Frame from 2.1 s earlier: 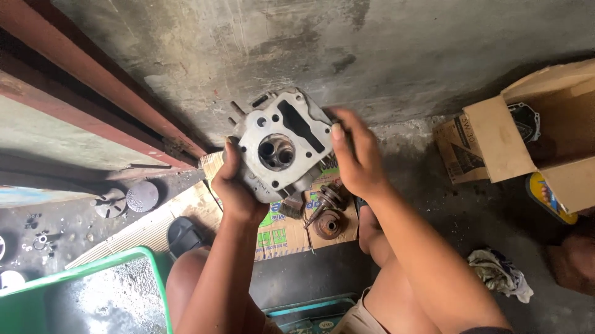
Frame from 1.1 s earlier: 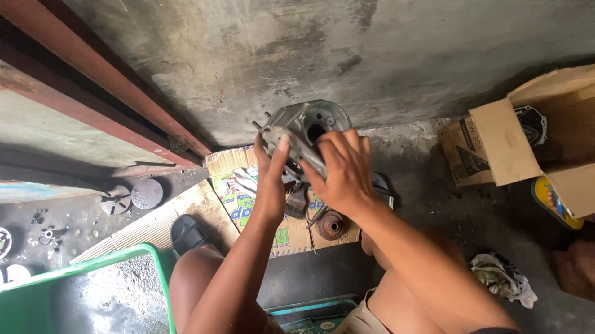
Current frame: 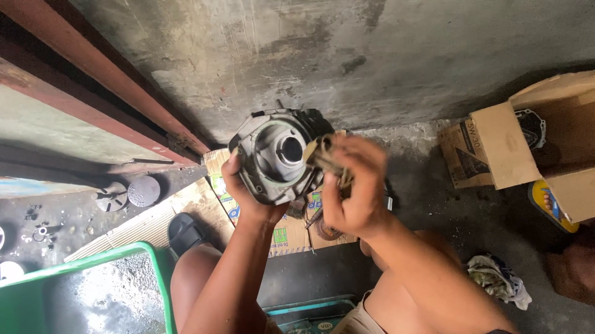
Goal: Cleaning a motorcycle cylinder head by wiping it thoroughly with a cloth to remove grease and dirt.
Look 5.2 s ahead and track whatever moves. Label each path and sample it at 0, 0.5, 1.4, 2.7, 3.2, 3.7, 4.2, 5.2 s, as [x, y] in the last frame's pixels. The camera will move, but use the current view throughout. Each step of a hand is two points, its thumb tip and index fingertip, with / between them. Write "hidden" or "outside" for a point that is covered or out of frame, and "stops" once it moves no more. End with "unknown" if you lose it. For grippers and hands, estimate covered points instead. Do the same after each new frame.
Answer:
grey metal cylinder head: [280, 156] [272, 148] [270, 145] [254, 140] [258, 143] [258, 142] [251, 140] [253, 143]
small brownish cloth: [327, 161] [298, 158] [272, 173] [255, 174] [259, 171] [266, 175] [283, 158] [268, 171]
left hand: [232, 149]/[268, 130] [214, 152]/[246, 128] [218, 153]/[245, 131] [214, 153]/[230, 141] [220, 150]/[238, 138] [223, 150]/[241, 135] [210, 149]/[231, 129] [216, 149]/[236, 134]
right hand: [330, 171]/[330, 151] [295, 178]/[289, 180] [287, 178]/[279, 184] [269, 181]/[256, 182] [270, 180]/[253, 177] [270, 186]/[258, 180] [292, 172]/[282, 165] [282, 173]/[267, 177]

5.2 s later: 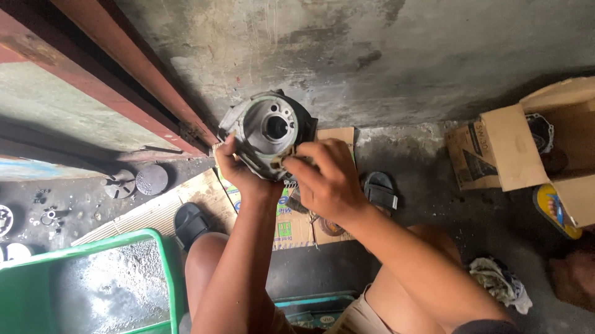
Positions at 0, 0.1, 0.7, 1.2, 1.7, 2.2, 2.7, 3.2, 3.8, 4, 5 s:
grey metal cylinder head: [268, 133] [268, 134] [273, 125] [284, 129] [272, 127] [274, 124] [279, 128] [277, 129] [283, 129] [276, 123] [254, 124]
small brownish cloth: [284, 160] [280, 162] [302, 159] [245, 169] [265, 185] [243, 170] [247, 178] [255, 188] [243, 173] [248, 182] [270, 172]
left hand: [232, 137]/[251, 124] [233, 138]/[251, 125] [217, 131]/[245, 109] [230, 141]/[255, 127] [217, 142]/[235, 119] [223, 135]/[240, 115] [219, 138]/[236, 125] [222, 138]/[243, 125] [231, 136]/[253, 116] [225, 134]/[246, 111] [205, 139]/[217, 112]
right hand: [297, 162]/[282, 166] [294, 163]/[279, 164] [315, 173]/[305, 164] [277, 172]/[247, 165] [286, 188]/[262, 189] [270, 173]/[252, 175] [266, 186]/[254, 182] [283, 180]/[263, 189] [272, 172]/[250, 171] [275, 177]/[256, 182] [296, 169]/[279, 171]

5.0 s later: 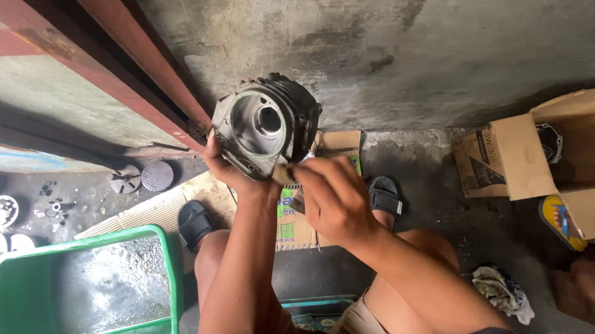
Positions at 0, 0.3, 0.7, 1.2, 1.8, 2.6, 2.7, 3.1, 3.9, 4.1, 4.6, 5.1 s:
grey metal cylinder head: [266, 124] [272, 124] [276, 126] [274, 125] [281, 129] [282, 132] [283, 131] [277, 128] [291, 136] [291, 134] [303, 141] [316, 156]
small brownish cloth: [283, 173] [264, 177] [289, 162] [286, 163] [316, 139] [303, 163] [306, 162] [284, 167] [332, 151] [309, 156] [340, 144] [346, 130]
left hand: [217, 138]/[230, 111] [222, 139]/[236, 120] [229, 130]/[246, 115] [227, 136]/[244, 121] [228, 135]/[251, 113] [231, 135]/[249, 119] [234, 135]/[250, 122] [231, 133]/[246, 125] [239, 130]/[260, 117] [234, 129]/[256, 114] [255, 134]/[278, 115] [280, 147]/[306, 125]
right hand: [308, 172]/[292, 173] [286, 182]/[272, 181] [307, 170]/[297, 168] [308, 166]/[292, 169] [320, 152]/[315, 149] [315, 164]/[304, 167] [320, 165]/[311, 169] [292, 173]/[289, 173] [337, 164]/[339, 163] [314, 167]/[312, 168] [347, 151]/[342, 149] [358, 131]/[350, 131]

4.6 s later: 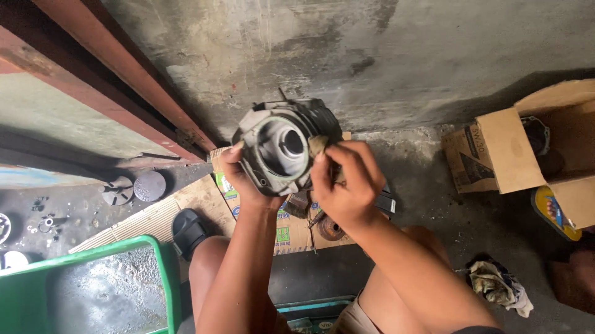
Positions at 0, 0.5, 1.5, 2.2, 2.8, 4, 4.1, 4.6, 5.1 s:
grey metal cylinder head: [285, 146] [302, 160] [285, 152] [286, 149] [285, 153] [309, 168] [312, 164] [318, 146] [317, 140]
small brownish cloth: [319, 147] [325, 133] [313, 148] [316, 137] [323, 146] [340, 145] [342, 143] [343, 152] [351, 153]
left hand: [238, 140]/[260, 121] [264, 152]/[290, 129] [236, 143]/[263, 127] [239, 142]/[267, 118] [252, 146]/[276, 119] [284, 152]/[305, 143] [285, 150]/[304, 142] [318, 160]/[307, 138] [318, 162]/[305, 135]
right hand: [326, 153]/[322, 152] [336, 133]/[329, 133] [325, 169]/[314, 150] [327, 147]/[312, 128] [331, 149]/[314, 117] [329, 157]/[325, 128] [327, 156]/[327, 126] [326, 154]/[340, 129] [327, 152]/[350, 130]

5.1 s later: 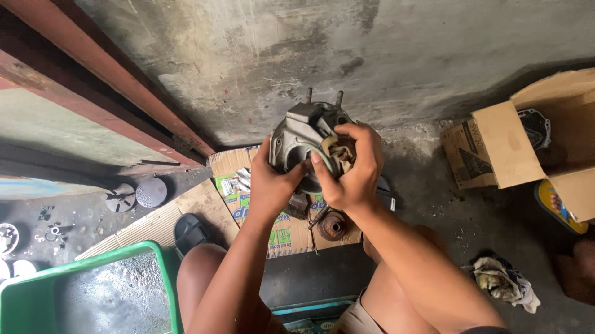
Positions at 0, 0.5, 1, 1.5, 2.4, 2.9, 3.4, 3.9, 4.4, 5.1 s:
grey metal cylinder head: [307, 142] [301, 144] [296, 142] [304, 161] [315, 151] [311, 144] [292, 142] [282, 136] [288, 139] [281, 135]
small brownish cloth: [339, 153] [325, 165] [320, 161] [325, 146] [331, 132] [330, 126] [293, 175] [293, 180] [290, 165] [274, 158]
left hand: [309, 163]/[296, 137] [299, 166]/[287, 159] [287, 163]/[272, 140] [306, 166]/[278, 141] [314, 163]/[280, 133] [287, 150]/[274, 170] [245, 139]/[277, 125] [219, 138]/[259, 120] [235, 148]/[274, 127] [222, 143]/[263, 117]
right hand: [316, 153]/[338, 131] [303, 167]/[323, 145] [308, 182]/[316, 135] [336, 141]/[330, 151] [340, 126]/[341, 133] [343, 120]/[341, 129] [300, 175]/[304, 174] [300, 176]/[306, 182] [288, 177]/[290, 159] [292, 169]/[281, 159]

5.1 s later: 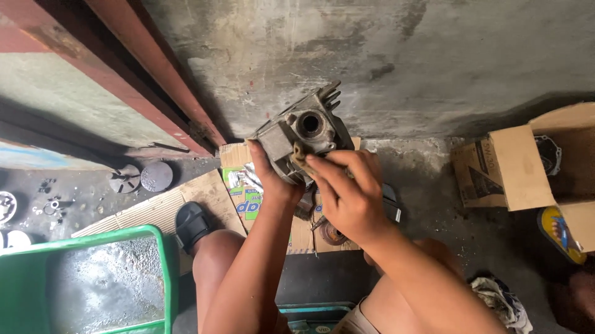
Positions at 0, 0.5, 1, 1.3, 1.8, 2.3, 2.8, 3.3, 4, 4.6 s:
grey metal cylinder head: [302, 134] [303, 136] [313, 140] [301, 134] [303, 129] [298, 130] [294, 124] [304, 134] [317, 129] [300, 129]
small brownish cloth: [300, 156] [304, 154] [314, 145] [306, 143] [298, 164] [289, 163] [282, 159] [285, 170] [273, 153] [297, 145]
left hand: [243, 135]/[285, 114] [259, 142]/[297, 128] [262, 135]/[302, 125] [251, 133]/[287, 122] [261, 137]/[276, 119] [251, 138]/[281, 120] [265, 140]/[263, 128] [251, 153]/[284, 126] [238, 143]/[276, 115] [245, 143]/[276, 117]
right hand: [317, 169]/[308, 157] [314, 167]/[307, 161] [319, 164]/[313, 152] [321, 159]/[306, 154] [299, 180]/[293, 174] [306, 181]/[294, 172] [286, 182]/[286, 174] [305, 174]/[297, 184] [286, 169]/[271, 152] [310, 156]/[298, 154]

